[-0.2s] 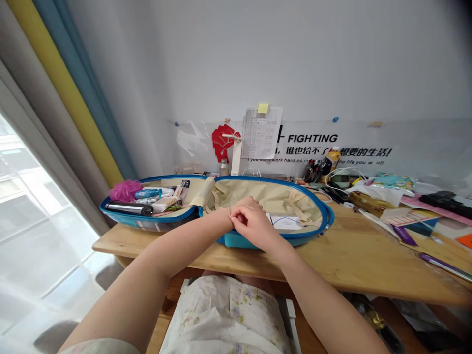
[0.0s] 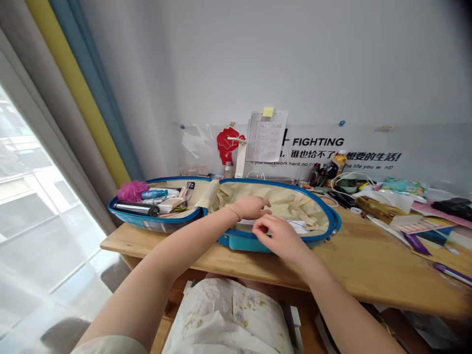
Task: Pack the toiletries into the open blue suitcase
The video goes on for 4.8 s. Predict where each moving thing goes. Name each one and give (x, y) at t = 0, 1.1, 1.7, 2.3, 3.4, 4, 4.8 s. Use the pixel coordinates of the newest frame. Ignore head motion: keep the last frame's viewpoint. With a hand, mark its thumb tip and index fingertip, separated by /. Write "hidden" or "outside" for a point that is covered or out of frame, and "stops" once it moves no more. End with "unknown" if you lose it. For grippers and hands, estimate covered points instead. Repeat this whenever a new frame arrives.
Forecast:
black and silver cylindrical bottle: (136, 208) hidden (217, 197) (262, 229) (254, 230) stops
blue and white tube: (155, 195) (155, 195) (155, 195) (155, 195) (155, 195) (157, 194) (188, 173)
right hand: (257, 227)/(258, 233) (314, 242)/(313, 223) (314, 242)/(312, 224) (315, 243)/(312, 225) (311, 240)/(305, 225) stops

